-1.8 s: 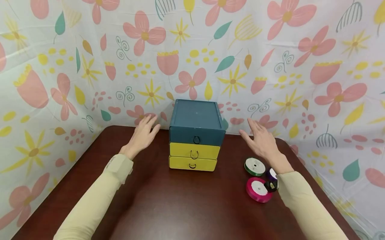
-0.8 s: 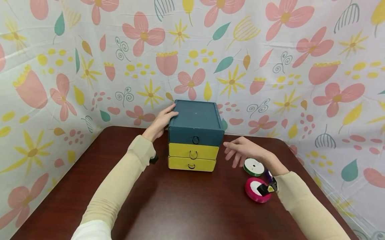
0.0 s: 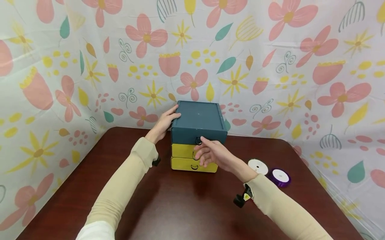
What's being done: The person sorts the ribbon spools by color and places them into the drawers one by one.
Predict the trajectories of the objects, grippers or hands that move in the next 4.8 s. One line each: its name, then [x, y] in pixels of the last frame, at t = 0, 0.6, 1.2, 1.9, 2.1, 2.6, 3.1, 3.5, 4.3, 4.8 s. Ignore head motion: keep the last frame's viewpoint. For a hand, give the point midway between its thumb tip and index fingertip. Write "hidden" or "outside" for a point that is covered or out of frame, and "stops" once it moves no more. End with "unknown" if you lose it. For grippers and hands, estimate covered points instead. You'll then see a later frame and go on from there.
dark teal drawer: [199, 136] [199, 136] [199, 138] [199, 141] [199, 142] [199, 145] [199, 147] stops
right hand: [203, 145] [201, 146] [200, 148] [200, 155] [200, 157] [201, 163] [200, 168] [201, 171] [211, 179] [243, 174]

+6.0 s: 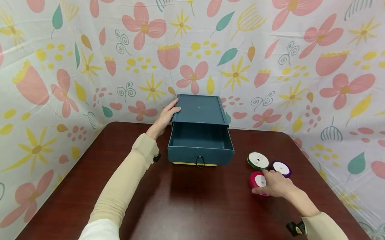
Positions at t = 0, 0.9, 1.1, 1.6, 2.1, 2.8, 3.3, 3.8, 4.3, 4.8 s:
pink ribbon spool: [260, 182] [258, 182] [257, 179] [253, 163] [249, 151] [245, 137] [237, 128] [221, 128] [212, 130] [210, 132]
right hand: [264, 181] [263, 180] [261, 178] [258, 161] [253, 148] [248, 135] [240, 127] [226, 127] [217, 130] [214, 133]

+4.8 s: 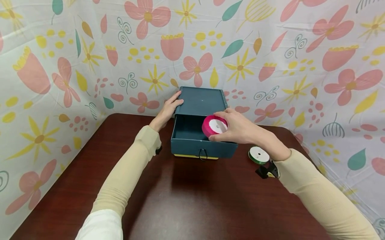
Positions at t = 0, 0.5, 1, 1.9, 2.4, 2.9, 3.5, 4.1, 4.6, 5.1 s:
dark teal drawer: [203, 138] [203, 138] [203, 138] [203, 138] [203, 138] [204, 141] [203, 138] [204, 135] [204, 132] [204, 129]
pink ribbon spool: [215, 127] [210, 128] [205, 131] [204, 135] [204, 135] [204, 135] [205, 132] [205, 128] [205, 123] [205, 120]
right hand: [218, 128] [214, 130] [209, 133] [218, 155] [208, 164] [206, 162] [206, 158] [205, 153] [205, 146] [206, 142]

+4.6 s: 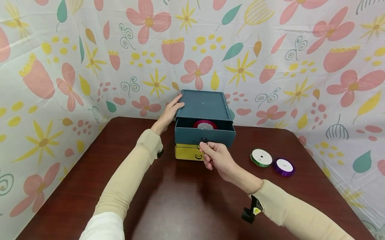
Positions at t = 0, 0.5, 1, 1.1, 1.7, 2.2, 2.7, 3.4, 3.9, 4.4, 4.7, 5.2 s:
dark teal drawer: [205, 135] [204, 131] [204, 129] stops
yellow drawer: [194, 146] [194, 146] [194, 146] [194, 146] [194, 146] [194, 146] [200, 142] [201, 145] [201, 146] [202, 148] [202, 150] [202, 152]
right hand: [206, 148] [206, 144] [206, 140] [206, 139] [206, 135] [209, 149] [203, 149] [203, 154] [204, 158] [204, 163] [204, 166] [204, 170]

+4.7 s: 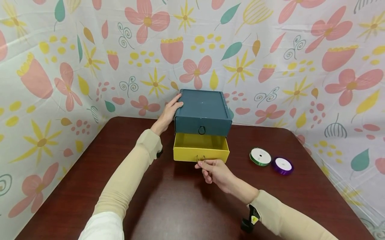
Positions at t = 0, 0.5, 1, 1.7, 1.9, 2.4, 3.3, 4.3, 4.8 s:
green ribbon spool: [260, 157] [260, 157] [260, 157] [260, 157] [260, 157] [260, 157] [257, 155] [251, 152] [244, 146]
right hand: [203, 165] [203, 170] [203, 175] [203, 181] [204, 186] [236, 163] [260, 150] [254, 150] [247, 145]

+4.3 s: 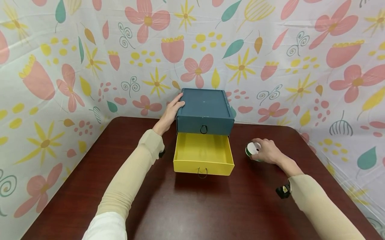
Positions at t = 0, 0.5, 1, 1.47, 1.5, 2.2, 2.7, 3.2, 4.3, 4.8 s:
green ribbon spool: [254, 151] [247, 145] [242, 142] [234, 142] [233, 142] [217, 144] [210, 146] [207, 149] [204, 152] [204, 152]
right hand: [257, 149] [250, 144] [245, 141] [237, 142] [236, 142] [219, 145] [212, 147] [209, 149] [213, 150] [212, 180]

